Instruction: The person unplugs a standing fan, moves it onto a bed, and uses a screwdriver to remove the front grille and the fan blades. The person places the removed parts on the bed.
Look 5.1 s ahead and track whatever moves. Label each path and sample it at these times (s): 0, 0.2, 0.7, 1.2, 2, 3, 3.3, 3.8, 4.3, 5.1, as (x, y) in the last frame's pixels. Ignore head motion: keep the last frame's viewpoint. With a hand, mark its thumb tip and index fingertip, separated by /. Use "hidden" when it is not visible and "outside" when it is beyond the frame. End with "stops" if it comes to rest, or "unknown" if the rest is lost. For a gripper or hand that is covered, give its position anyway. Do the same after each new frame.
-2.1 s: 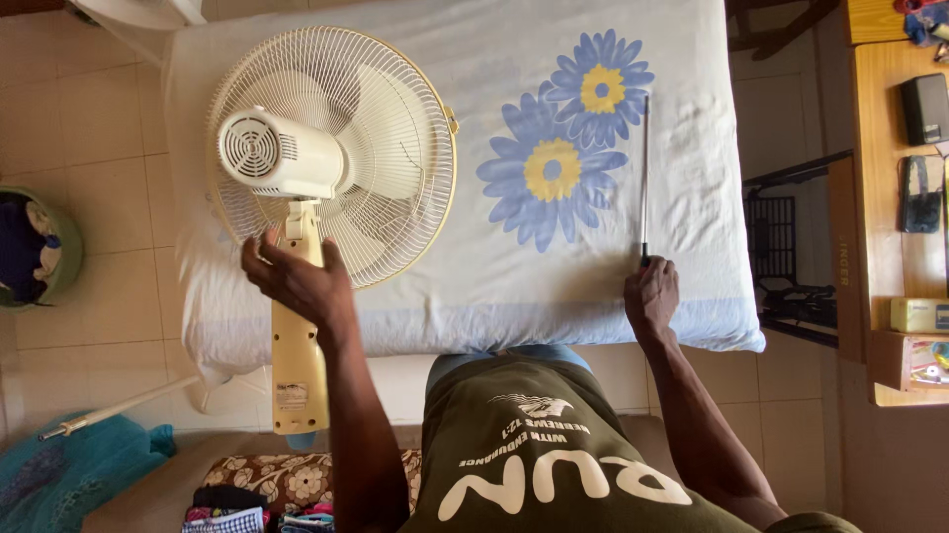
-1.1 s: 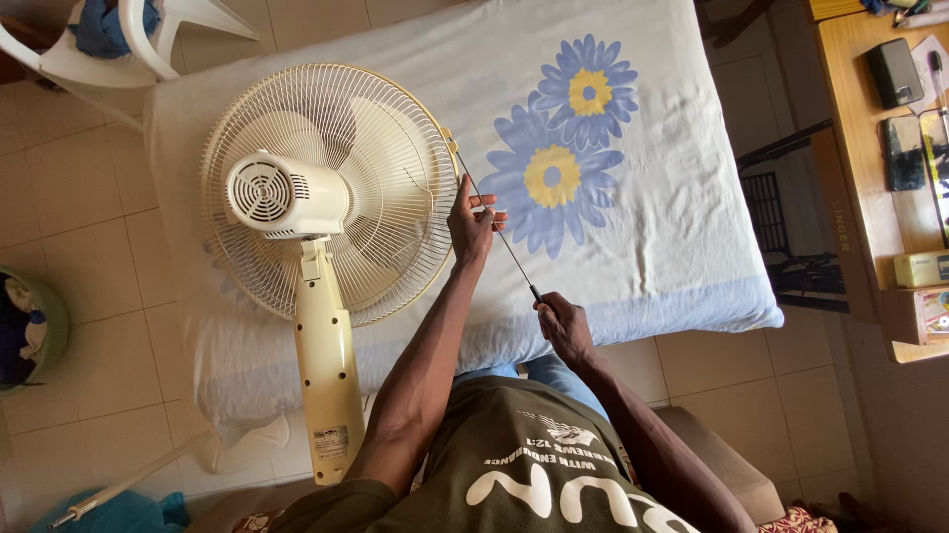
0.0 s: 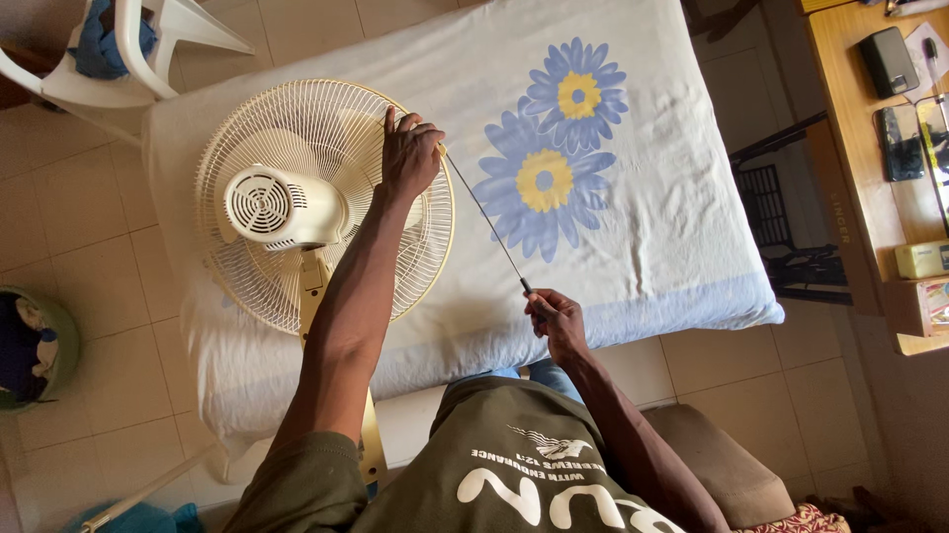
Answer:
long screwdriver with red and black handle: (503, 247) (503, 247) (509, 246) (512, 243) (511, 245) (510, 247) (509, 240) (510, 243) (618, 203) (621, 177)
cream electric fan with green control panel: (311, 222) (312, 221) (313, 220) (311, 222) (311, 221) (312, 222) (310, 221) (316, 221) (329, 222) (294, 239)
left hand: (432, 144)/(441, 137) (431, 148)/(441, 138) (434, 147)/(444, 141) (435, 146)/(444, 143) (435, 146)/(445, 143) (436, 146)/(445, 140) (436, 146)/(444, 140) (435, 145)/(444, 141) (440, 215)/(432, 188) (310, 294)/(281, 276)
right hand: (533, 297)/(526, 299) (538, 293)/(527, 299) (544, 288)/(535, 296) (551, 287)/(541, 289) (557, 285)/(544, 293) (551, 285)/(536, 294) (543, 287)/(538, 290) (545, 278)/(535, 288) (635, 242)/(637, 240) (436, 174)/(422, 183)

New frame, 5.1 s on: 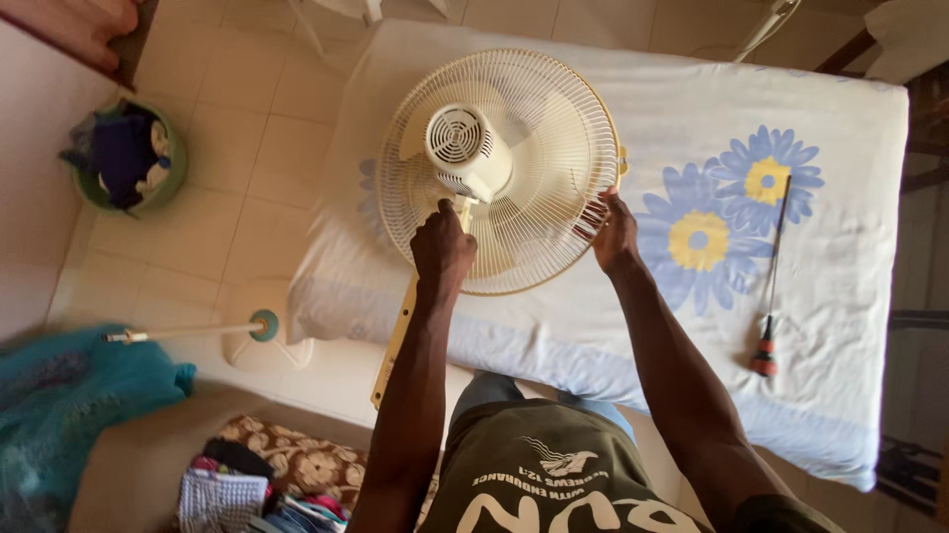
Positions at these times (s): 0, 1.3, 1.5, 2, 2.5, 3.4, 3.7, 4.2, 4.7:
cream electric fan with green control panel: (486, 181) (526, 172) (483, 161) (401, 145) (414, 160) (413, 154) (409, 159) (443, 175) (441, 179)
round wire front grille with gold center cap: hidden (625, 174) (570, 156) (503, 148) (494, 146) (447, 86) (417, 86) (451, 109) (451, 117)
left hand: (460, 235)/(447, 207) (464, 247)/(476, 223) (447, 243)/(457, 223) (419, 242)/(428, 209) (406, 243)/(410, 215) (432, 218)/(430, 207) (458, 230)/(456, 221) (498, 218)/(499, 217) (425, 252)/(436, 256)
right hand: (618, 188)/(594, 190) (625, 177)/(647, 131) (552, 165)/(567, 118) (452, 160)/(476, 125) (509, 237)/(502, 231) (525, 176)/(536, 171) (527, 140)/(556, 128) (555, 144)/(592, 108) (568, 152)/(592, 126)

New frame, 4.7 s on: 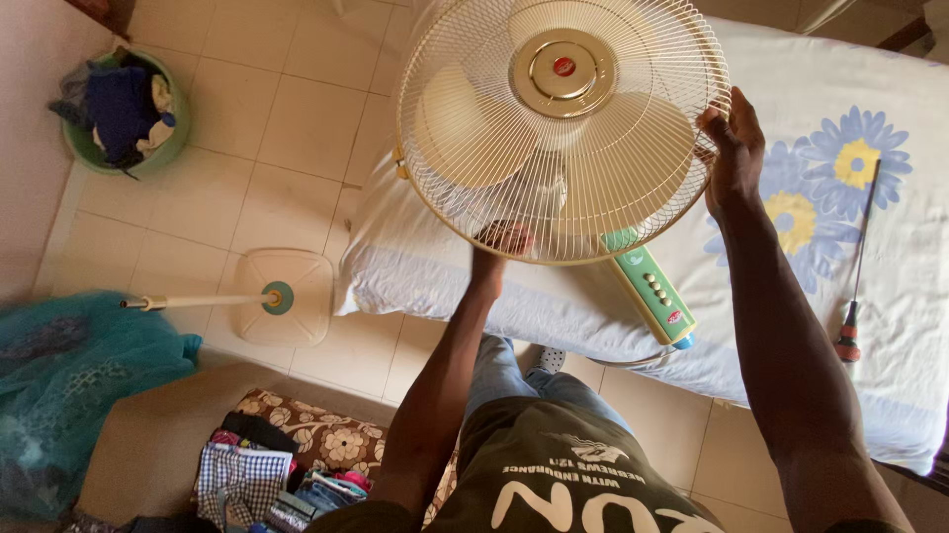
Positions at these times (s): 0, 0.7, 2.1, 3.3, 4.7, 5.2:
cream electric fan with green control panel: (560, 141) (565, 132) (569, 130) (573, 145) (577, 129) (571, 127)
round wire front grille with gold center cap: (562, 73) (564, 68) (564, 75) (576, 79) (580, 66) (572, 68)
left hand: (508, 223)/(516, 228) (432, 211)/(435, 209) (426, 214)/(429, 214) (392, 141)/(402, 148) (417, 179)/(427, 173) (423, 191)/(432, 183)
right hand: (711, 115)/(726, 88) (490, 227)/(484, 213) (412, 184)/(422, 174) (393, 130)/(406, 124) (403, 118)/(417, 115) (408, 176)/(406, 162)

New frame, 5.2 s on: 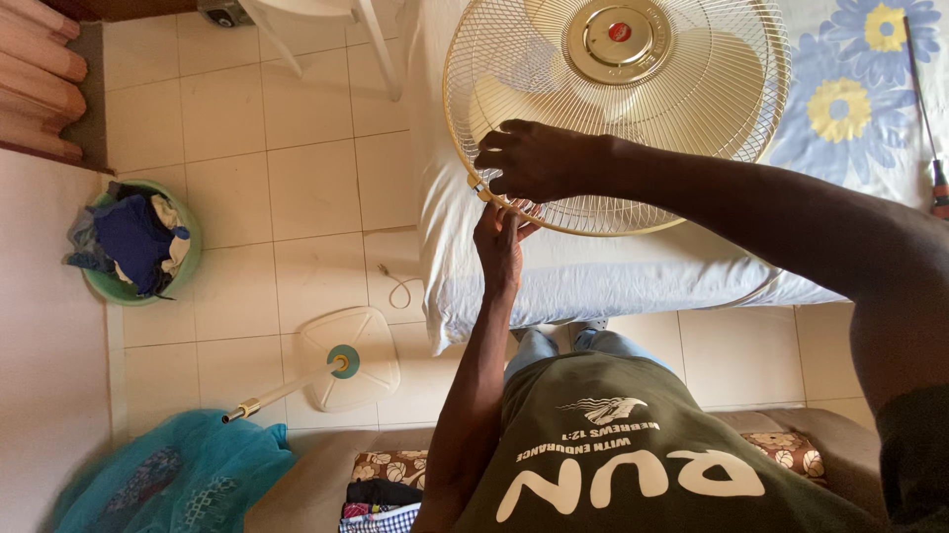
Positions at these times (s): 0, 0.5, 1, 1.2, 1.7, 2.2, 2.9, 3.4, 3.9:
long screwdriver with red and black handle: (925, 118) (925, 118) (925, 118) (925, 118) (925, 118) (946, 121) (684, 284) (598, 342) (614, 339)
cream electric fan with green control panel: (615, 96) (618, 99) (621, 97) (620, 97) (609, 121) (609, 121) (609, 121) (609, 121) (618, 140)
left hand: (513, 209)/(514, 199) (516, 205)/(515, 190) (515, 205)/(512, 189) (514, 207)/(493, 188) (656, 198)/(660, 170) (741, 266)/(750, 260) (595, 243)/(554, 212) (506, 244)/(491, 220) (499, 214)/(470, 183)
right hand: (511, 199)/(502, 187) (515, 199)/(492, 172) (521, 198)/(507, 171) (511, 195)/(501, 174) (735, 139)/(748, 109) (938, 184)/outside (742, 308)/(736, 301) (647, 391)/(637, 383) (652, 379)/(641, 375)

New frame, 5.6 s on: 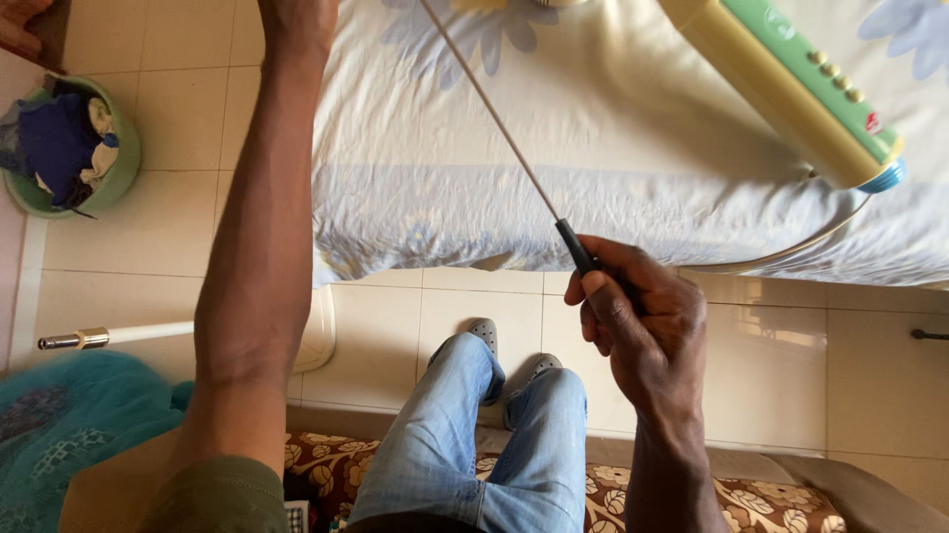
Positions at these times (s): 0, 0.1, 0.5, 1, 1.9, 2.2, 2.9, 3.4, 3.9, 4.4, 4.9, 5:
long screwdriver with red and black handle: (531, 175) (514, 164) (486, 141) (434, 132) (416, 134) (426, 140) (457, 123) outside outside outside stops
right hand: (593, 275)/(585, 240) (585, 278)/(576, 242) (567, 269)/(557, 232) (545, 276)/(538, 236) (507, 284)/(533, 241) (526, 279)/(546, 232) (552, 242)/(592, 184) outside outside outside outside outside

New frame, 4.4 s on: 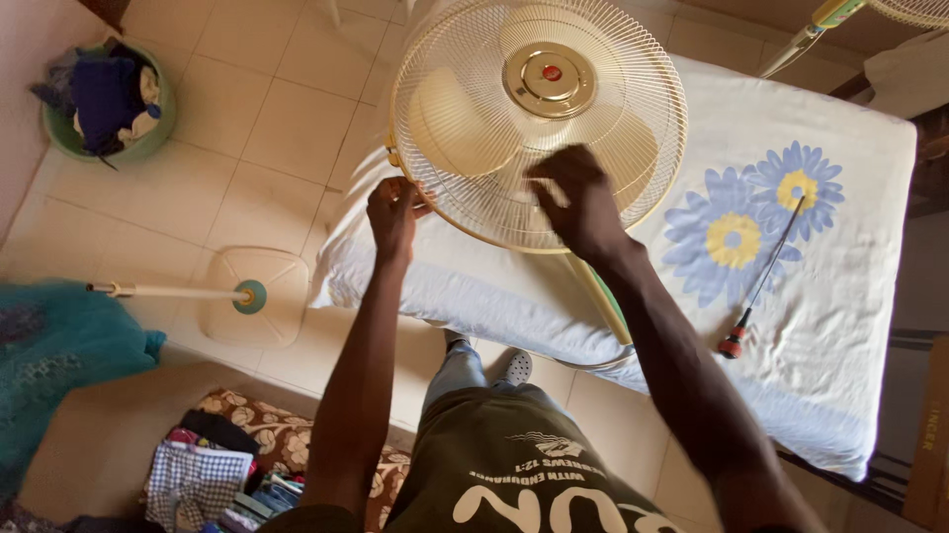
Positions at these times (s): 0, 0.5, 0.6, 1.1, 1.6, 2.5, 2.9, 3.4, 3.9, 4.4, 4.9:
round wire front grille with gold center cap: (549, 80) (547, 77) (546, 79) (553, 76) (551, 79) (552, 70) (550, 78) (550, 75) (606, 64) (769, 192) (899, 242)
left hand: (413, 180)/(416, 181) (415, 180)/(417, 184) (414, 180)/(416, 184) (408, 179)/(414, 182) (411, 177)/(417, 184) (408, 177)/(416, 180) (399, 161)/(410, 160) (423, 153)/(407, 134) (420, 141)/(406, 111) (630, 273)/(638, 240) (850, 320)/(910, 315)
right hand: (544, 189)/(542, 175) (431, 174)/(441, 164) (433, 176)/(441, 162) (436, 171)/(440, 156) (420, 157)/(418, 148) (415, 128)/(417, 111) (410, 130)/(414, 119) (570, 142)/(591, 115) (646, 195)/(678, 189) (822, 252)/(824, 227) (886, 261)/(860, 248)

